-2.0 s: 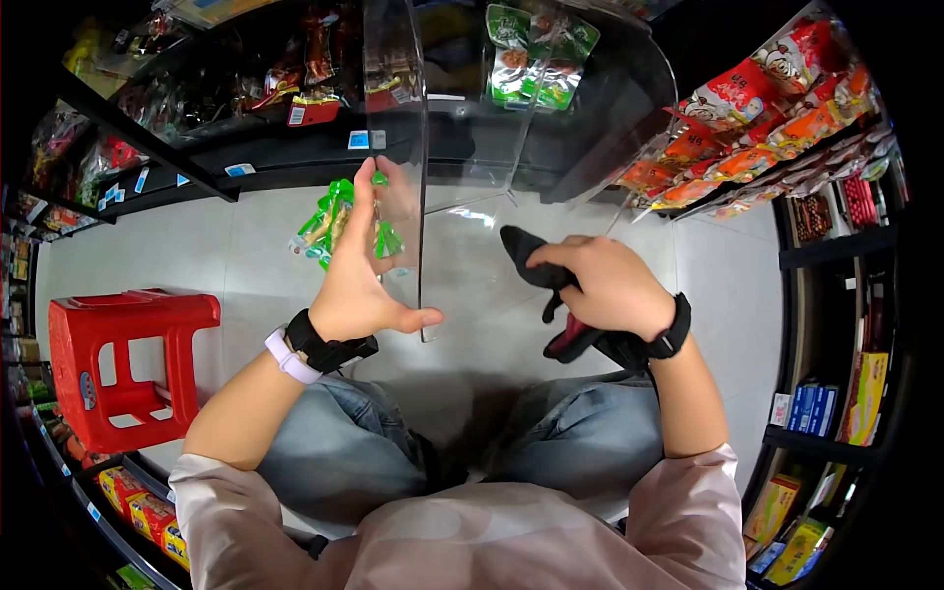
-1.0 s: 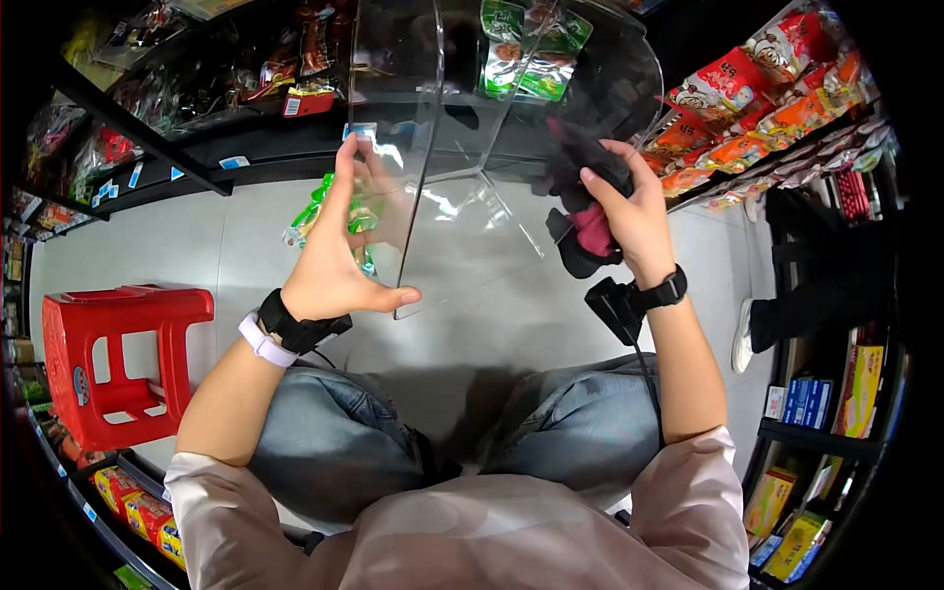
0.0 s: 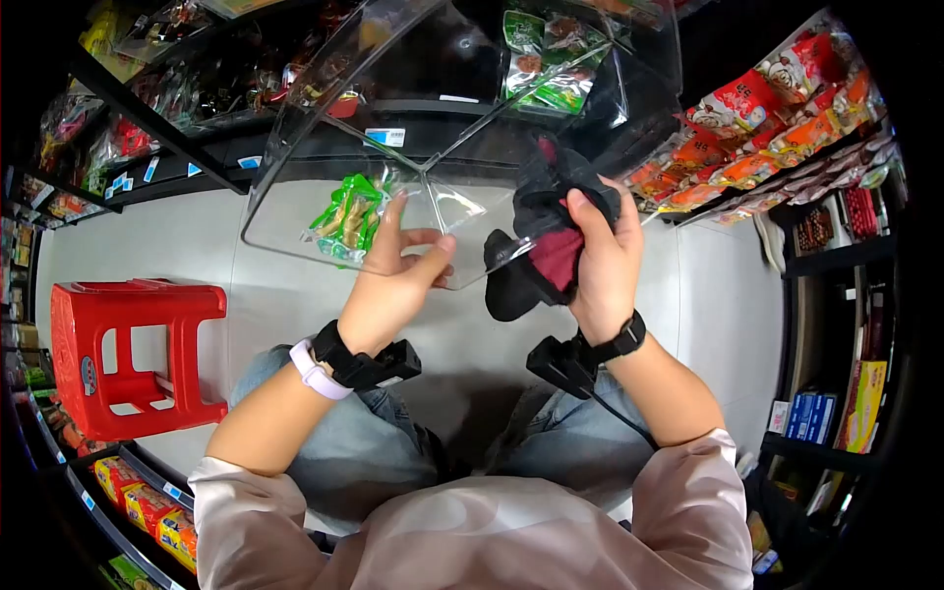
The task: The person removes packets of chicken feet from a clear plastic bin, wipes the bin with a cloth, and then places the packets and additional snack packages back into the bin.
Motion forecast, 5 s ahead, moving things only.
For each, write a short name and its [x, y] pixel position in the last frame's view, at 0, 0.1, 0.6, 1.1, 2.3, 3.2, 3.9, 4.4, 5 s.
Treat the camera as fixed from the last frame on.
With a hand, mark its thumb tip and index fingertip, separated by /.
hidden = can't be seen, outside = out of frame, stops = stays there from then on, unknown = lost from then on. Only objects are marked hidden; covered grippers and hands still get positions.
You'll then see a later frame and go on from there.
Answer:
clear plastic bin: [457, 133] [453, 133] [436, 144] [497, 192] [507, 218] [505, 217] [530, 229] [544, 239] [508, 231]
black and pink cloth: [549, 236] [550, 241] [539, 292] [561, 213] [538, 247] [545, 235] [526, 198] [488, 201] [539, 219]
left hand: [449, 240]/[403, 196] [455, 253]/[407, 197] [381, 252]/[376, 212] [405, 273]/[414, 249] [404, 269]/[401, 228] [413, 272]/[416, 237] [427, 273]/[427, 237] [438, 292]/[435, 246] [411, 276]/[413, 242]
right hand: [576, 191]/[584, 176] [580, 196]/[587, 181] [538, 249]/[541, 232] [641, 158]/[624, 145] [548, 261]/[533, 254] [560, 235]/[549, 218] [542, 215]/[525, 195] [498, 208]/[485, 159] [546, 214]/[569, 178]

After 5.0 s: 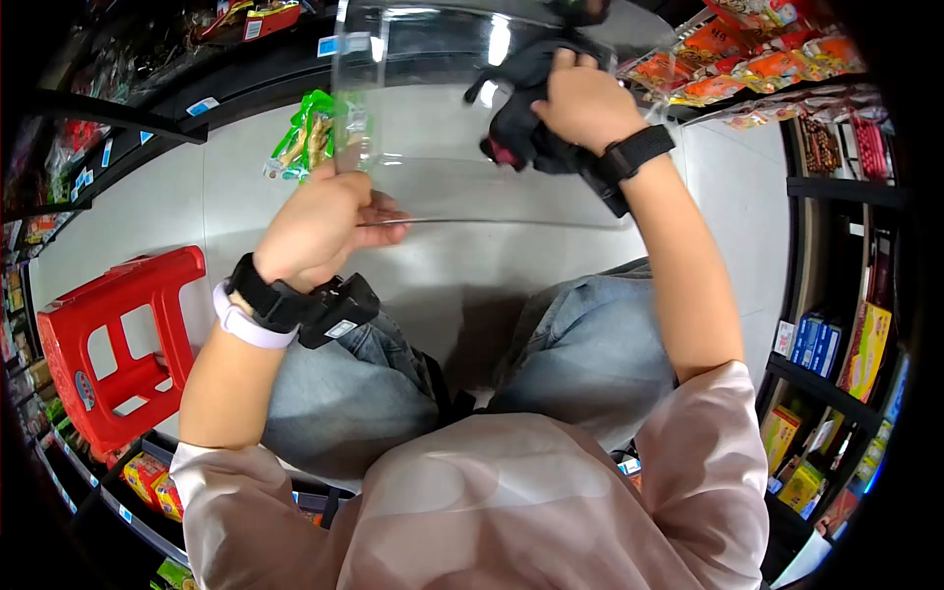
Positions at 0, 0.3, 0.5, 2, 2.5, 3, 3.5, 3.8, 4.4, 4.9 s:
clear plastic bin: [494, 118] [471, 113] [475, 119] [389, 102] [415, 150] [445, 176] [464, 167] [453, 167] stops
black and pink cloth: [531, 106] [490, 126] [441, 145] [609, 127] [621, 138] [558, 235] [541, 246] [529, 246] [524, 249] [566, 195]
green chicken feet packet: hidden hidden hidden hidden hidden hidden hidden [294, 144] [298, 140] [323, 121]
left hand: [374, 187]/[376, 147] [355, 182]/[356, 135] [367, 194]/[370, 147] [253, 163]/[258, 115] [279, 175]/[292, 147] [342, 122]/[344, 130] [316, 149]/[297, 143] [314, 169]/[285, 160] [311, 171]/[312, 174] [294, 145]/[295, 131]
right hand: [540, 100]/[564, 58] [481, 136]/[536, 126] [433, 168]/[454, 150] [647, 146]/[643, 111] [643, 130]/[623, 118] [535, 204]/[545, 206] [528, 209]/[533, 217] [518, 207]/[521, 218] [502, 209]/[514, 219] [556, 175]/[562, 172]

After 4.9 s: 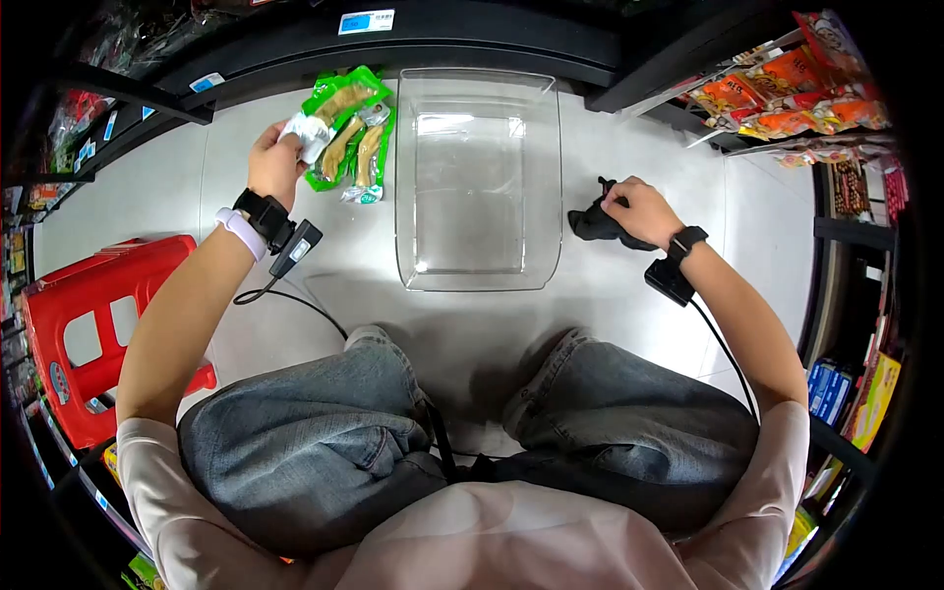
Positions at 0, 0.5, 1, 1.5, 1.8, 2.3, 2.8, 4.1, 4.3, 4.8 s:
black and pink cloth: [605, 221] [616, 197] stops
green chicken feet packet: [336, 108] [463, 134] [468, 189] [433, 147] [427, 155] [432, 149] stops
green chicken feet packet: hidden [300, 136] [300, 136] [315, 120] [320, 124] [324, 98] [462, 145] [436, 219] stops
green chicken feet packet: [339, 147] [339, 147] [339, 147] [339, 147] [339, 147] [339, 147] hidden [346, 132] [348, 120] [411, 137]
left hand: [299, 133]/[303, 117] [407, 178]/[438, 157] [401, 156]/[411, 142] [300, 128]/[290, 111] [313, 136]/[301, 128] [319, 108]/[319, 106] [411, 131]/[419, 125] [336, 161]/[318, 156] [328, 134]/[321, 127] [388, 134]/[389, 108]
right hand: [605, 199]/[609, 196] [487, 115]/[454, 137] [471, 211]/[473, 191] [438, 171]/[442, 159] [444, 183]/[457, 155] [464, 174]/[469, 156] [448, 160]/[450, 159] [447, 204]/[471, 230] [460, 185]/[474, 200] [434, 131]/[443, 73]

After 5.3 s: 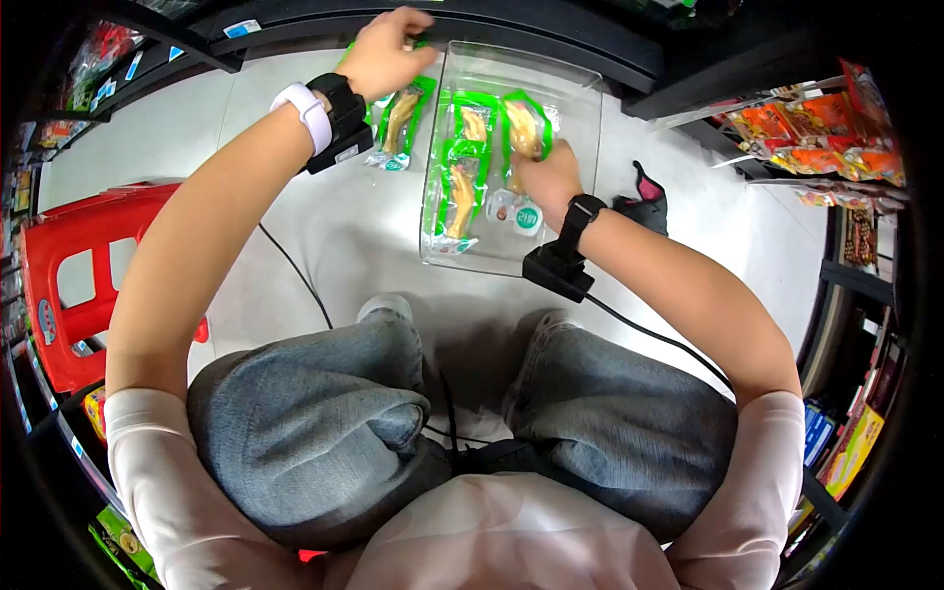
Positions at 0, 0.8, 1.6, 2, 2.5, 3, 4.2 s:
green chicken feet packet: [524, 147] [510, 144] [516, 124] stops
green chicken feet packet: [398, 122] [401, 120] [400, 72] [388, 46] [515, 194] [508, 201] [500, 200]
left hand: [432, 50]/[426, 22] [394, 148]/[372, 162] [378, 95]/[385, 93] [390, 102]/[390, 96] [447, 170]/[452, 153] [330, 111]/[327, 119] [361, 140]/[348, 149]
right hand: [508, 150]/[529, 147] [508, 148]/[532, 133] [503, 132]/[507, 133] [515, 102]/[492, 123] [504, 162]/[507, 163] [505, 194]/[510, 188] [509, 202]/[514, 201]

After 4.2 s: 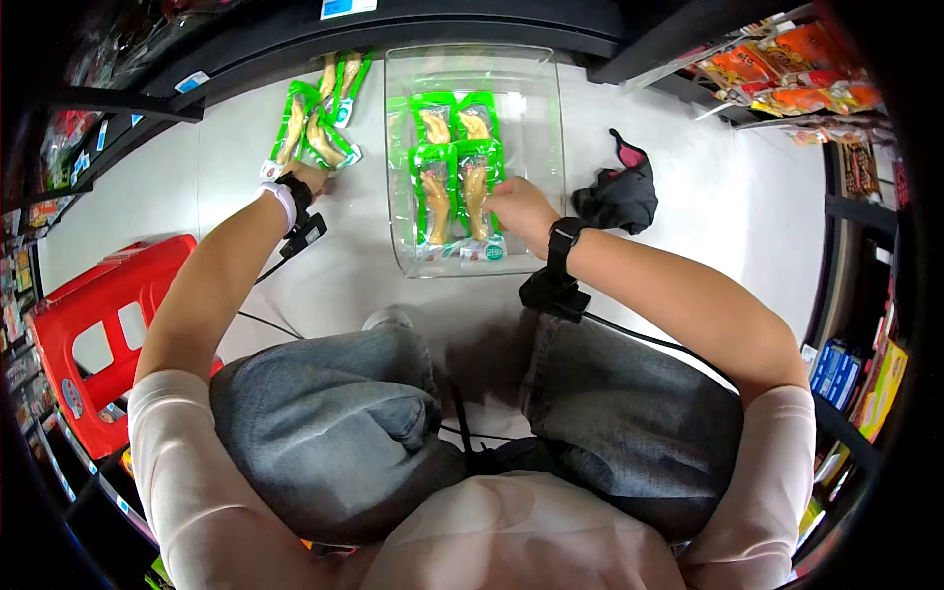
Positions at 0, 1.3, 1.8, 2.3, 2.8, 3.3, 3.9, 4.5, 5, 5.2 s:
green chicken feet packet: [325, 140] [413, 126] [444, 135] [489, 149] [507, 126] [508, 124] stops
green chicken feet packet: [292, 130] [292, 130] [292, 130] [292, 130] [291, 130] [292, 123] [280, 135] [473, 160] [517, 192] [510, 195]
left hand: [329, 164]/[318, 176] [357, 155]/[352, 146] [428, 197]/[420, 187] [405, 182]/[392, 187] [282, 161]/[268, 156] [296, 160]/[267, 143] [303, 166]/[280, 172] [462, 181]/[443, 179] [510, 237]/[491, 210] [488, 251]/[491, 237]
right hand: [482, 199]/[489, 197] [403, 150]/[410, 157] [432, 196]/[452, 144] [479, 187]/[499, 160] [509, 161]/[506, 115] [490, 176]/[499, 142] [474, 159]/[485, 117] [467, 255]/[479, 255] [518, 269]/[521, 260] [512, 264]/[512, 257]

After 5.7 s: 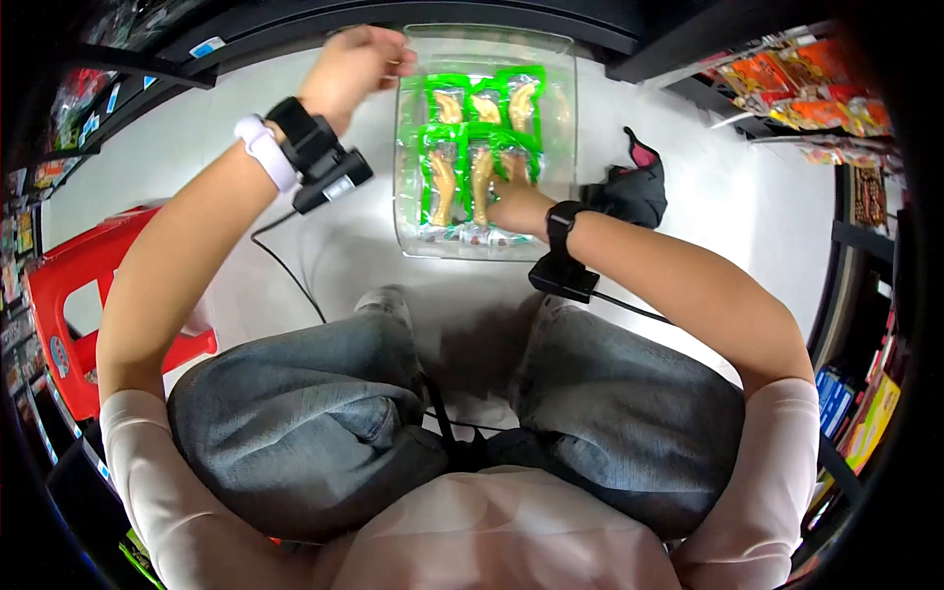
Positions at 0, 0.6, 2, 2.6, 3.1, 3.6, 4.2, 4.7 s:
green chicken feet packet: [516, 170] [516, 164] hidden [507, 206] [507, 206] [507, 206] [507, 206] hidden
green chicken feet packet: [366, 59] [366, 59] [428, 159] [440, 240] [469, 131] [439, 123] [425, 123] [425, 123]
green chicken feet packet: [342, 57] [344, 52] [384, 144] [417, 192] [328, 93] [354, 133] [435, 166] [458, 142]
left hand: [399, 47]/[410, 46] [361, 62]/[318, 48] [389, 198]/[395, 153] [378, 237]/[392, 201] [348, 76]/[350, 110] [360, 149]/[363, 128] [413, 191]/[423, 167] [414, 207]/[416, 198]
right hand: [492, 216]/[491, 182] [492, 221]/[491, 195] [430, 124]/[440, 136] [465, 246]/[456, 217] [471, 145]/[476, 141] [438, 136]/[453, 120] [472, 116]/[475, 108] [467, 161]/[462, 167]

